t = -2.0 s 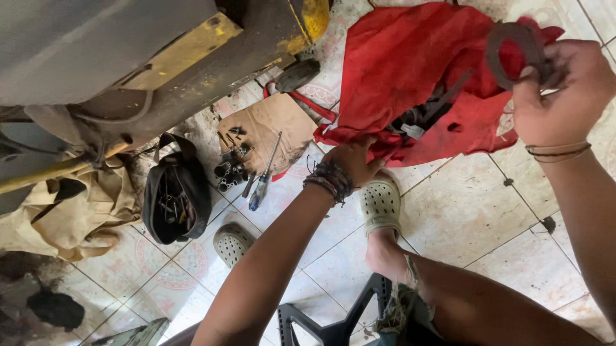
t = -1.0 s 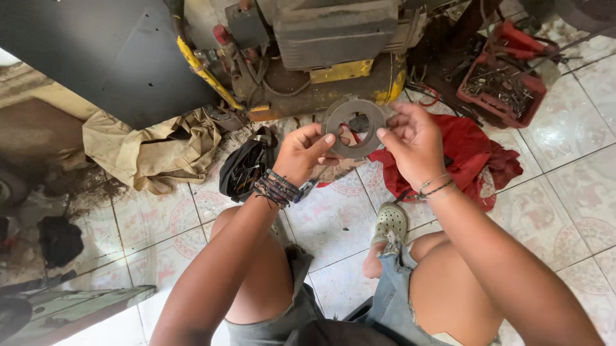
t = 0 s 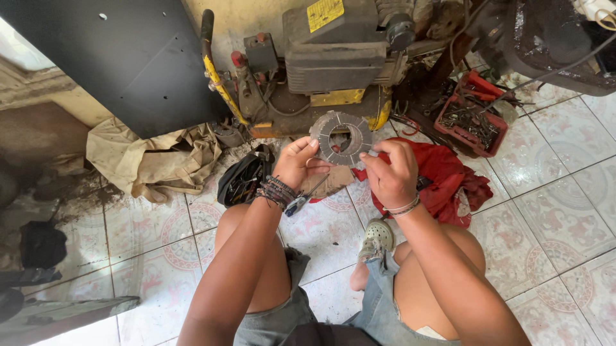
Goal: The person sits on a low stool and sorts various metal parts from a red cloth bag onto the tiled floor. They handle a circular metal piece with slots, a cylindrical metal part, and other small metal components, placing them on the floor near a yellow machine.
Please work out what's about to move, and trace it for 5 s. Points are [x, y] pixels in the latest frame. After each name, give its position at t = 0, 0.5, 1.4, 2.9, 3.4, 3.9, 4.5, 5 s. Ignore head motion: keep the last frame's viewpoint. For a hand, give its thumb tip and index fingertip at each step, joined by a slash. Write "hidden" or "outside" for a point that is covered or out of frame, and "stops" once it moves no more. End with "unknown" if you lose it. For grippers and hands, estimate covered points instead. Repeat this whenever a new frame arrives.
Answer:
red cloth bag: [433, 178] [433, 178] [433, 178] [433, 178] [433, 178] [422, 175] [426, 183] [422, 187]
slotted clutch plate with silver back: [345, 139] [345, 142] [348, 145] [326, 169] stops
brown clutch plate: [335, 136] [337, 138] [348, 145] hidden hidden hidden hidden hidden
left hand: [317, 143]/[323, 144] [320, 144]/[323, 147] [332, 149]/[338, 149] [321, 192]/[316, 180] [341, 207]/[336, 194] [398, 208]/[398, 205] [379, 199]/[379, 187] [385, 182]/[386, 172]
right hand: [366, 155]/[363, 158] [372, 151]/[377, 139] [370, 152]/[373, 152] [333, 190]/[339, 185] [381, 185]/[383, 183] [446, 208]/[457, 207] [424, 209]/[433, 221] [469, 174]/[469, 183]

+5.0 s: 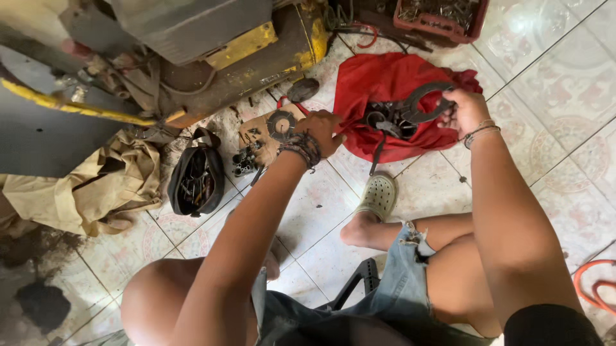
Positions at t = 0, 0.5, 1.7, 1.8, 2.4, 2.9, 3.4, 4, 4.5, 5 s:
dark slotted clutch plate: [427, 102] [331, 147] [250, 129] [228, 136] [265, 187] [287, 129] [263, 129] [261, 132] [264, 136] [278, 129]
dark slotted clutch plate: [427, 102] [331, 147] [305, 119] [304, 119] [308, 136] [317, 86] [301, 103] [264, 150] [269, 154] [329, 121]
left hand: [344, 137]/[342, 123] [290, 151]/[286, 134] [212, 146]/[214, 139] [196, 156]/[198, 145] [247, 208]/[260, 199] [235, 166]/[233, 149] [227, 151]/[229, 141] [229, 150]/[231, 141] [234, 150]/[234, 142] [267, 134]/[263, 140]
right hand: [441, 92]/[443, 102] [356, 155]/[354, 153] [324, 110]/[319, 121] [323, 108]/[315, 118] [314, 125]/[314, 133] [333, 103]/[334, 107] [312, 119]/[312, 118] [291, 146]/[279, 136] [300, 148]/[288, 134] [347, 133]/[359, 137]

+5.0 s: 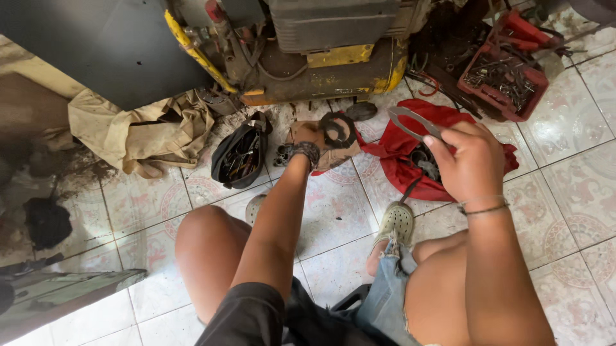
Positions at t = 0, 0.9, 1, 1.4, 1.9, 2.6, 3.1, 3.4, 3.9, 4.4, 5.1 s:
red cloth bag: [424, 149] [424, 149] [424, 149] [424, 149] [424, 149] [438, 151] [441, 159] [448, 156] [443, 160] [436, 157] [445, 141]
dark slotted clutch plate: [337, 130] [332, 143] stops
dark slotted clutch plate: [418, 126] [454, 132] [457, 137] [483, 146] [469, 136] [390, 133] hidden hidden hidden hidden [419, 115]
metal assembly with long rod: [426, 161] [426, 161] [426, 161] [426, 161] [426, 161] [426, 161] [426, 161] [426, 161] [430, 165] [450, 156] [437, 161]
left hand: [325, 131]/[318, 135] [325, 154]/[324, 150] [333, 156]/[327, 145] [354, 163]/[329, 127] [362, 127]/[350, 119] [396, 121]/[397, 118] [409, 169]/[412, 147] [408, 139]/[407, 120] [425, 145]/[423, 105] [406, 136]/[404, 132] [426, 107]/[425, 102]
right hand: [430, 140]/[439, 147] [470, 145]/[465, 135] [473, 151]/[469, 136] [494, 164]/[493, 147] [484, 148]/[495, 164] [448, 171]/[446, 164] [460, 184]/[465, 166] [476, 182]/[489, 185] [426, 186]/[433, 181] [451, 159]/[455, 165] [427, 148]/[432, 144]

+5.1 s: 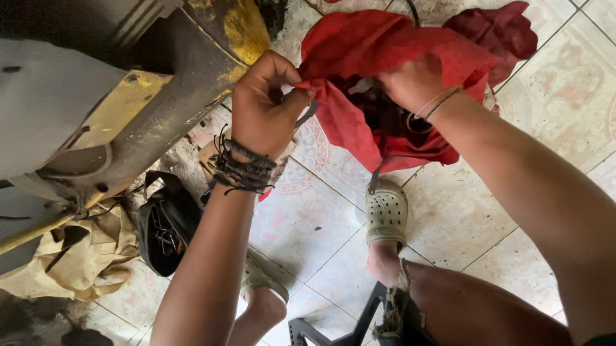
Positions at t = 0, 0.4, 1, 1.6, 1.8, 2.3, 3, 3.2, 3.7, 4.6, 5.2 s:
red cloth bag: [385, 82] [388, 83] [404, 82] [393, 87] [393, 87] [393, 87] [393, 87] [393, 87] [393, 87] [393, 87] [414, 77]
clutch plate with pale face: hidden hidden hidden [307, 195] [262, 166] [266, 130] [258, 138] [257, 142] [260, 141] [251, 151] [253, 146]
left hand: [307, 86]/[294, 89] [291, 91]/[280, 94] [301, 87]/[295, 92] [154, 246]/[137, 222] [158, 286]/[136, 259] [164, 255]/[146, 227] [157, 269]/[144, 238] [146, 277]/[130, 251] [138, 266]/[124, 240] [192, 248]/[184, 221] [389, 130]/[390, 108]
right hand: [373, 79]/[378, 66] [375, 51]/[377, 55] [391, 63]/[401, 59] [329, 182]/[330, 179] [274, 162]/[272, 151] [274, 131]/[282, 125] [278, 152]/[289, 134] [270, 145]/[284, 123] [272, 139]/[288, 119] [270, 182]/[269, 171] [455, 110]/[460, 103]

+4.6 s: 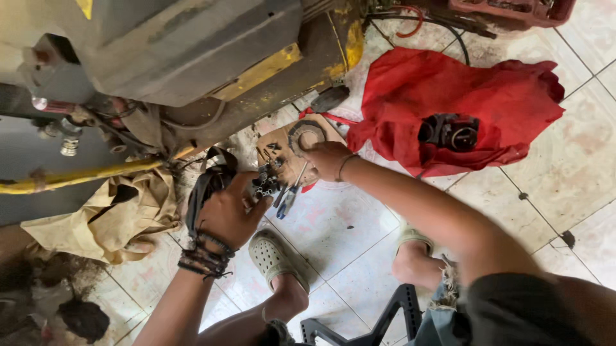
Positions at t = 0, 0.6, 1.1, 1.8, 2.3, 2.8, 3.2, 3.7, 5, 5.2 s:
red cloth bag: [448, 111] [456, 101] [462, 101] [454, 109] [445, 117] [441, 115] [431, 111] [428, 106] [425, 120] [425, 120]
short grey metal cylinder: hidden hidden hidden hidden hidden [415, 137] [405, 144] [401, 150] [313, 175] [304, 181]
metal assembly with long rod: [447, 132] [447, 132] [448, 117] [425, 133] stops
left hand: [266, 200]/[261, 178] [428, 142]/[430, 125] [424, 142]/[427, 134] [397, 159]/[400, 153] [381, 171]/[379, 166] [375, 144]/[364, 129] [377, 130]/[369, 94] [394, 156]/[394, 133] [276, 188]/[278, 186] [265, 192]/[269, 191]
right hand: [315, 173]/[316, 163] [488, 132]/[490, 129] [464, 132]/[463, 127] [434, 158]/[420, 153] [425, 163]/[415, 158] [439, 166]/[423, 147] [407, 162]/[414, 133] [404, 168]/[406, 137] [320, 185]/[301, 158] [314, 191]/[294, 166]

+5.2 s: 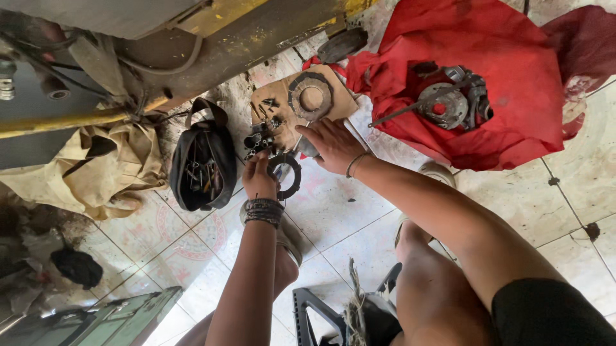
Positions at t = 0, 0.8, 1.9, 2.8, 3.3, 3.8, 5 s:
red cloth bag: [462, 82] [502, 80] [479, 81] [479, 81] [479, 81] [479, 81] [464, 93]
dark slotted clutch plate: [282, 176] hidden hidden hidden [323, 178] [314, 176] hidden
domed silver metal cylinder: hidden hidden [495, 118] [442, 125] [288, 90] [265, 83] [303, 66]
left hand: [264, 154]/[268, 153] [437, 93]/[421, 57] [479, 162]/[464, 113] [420, 156]/[411, 119] [327, 157]/[323, 157] [314, 156]/[313, 152] [444, 68]/[420, 33]
right hand: [319, 156]/[298, 127] [522, 94]/[565, 78] [514, 144]/[464, 116] [430, 155]/[427, 116] [297, 114]/[292, 76] [278, 101]/[272, 72] [503, 123]/[500, 109]

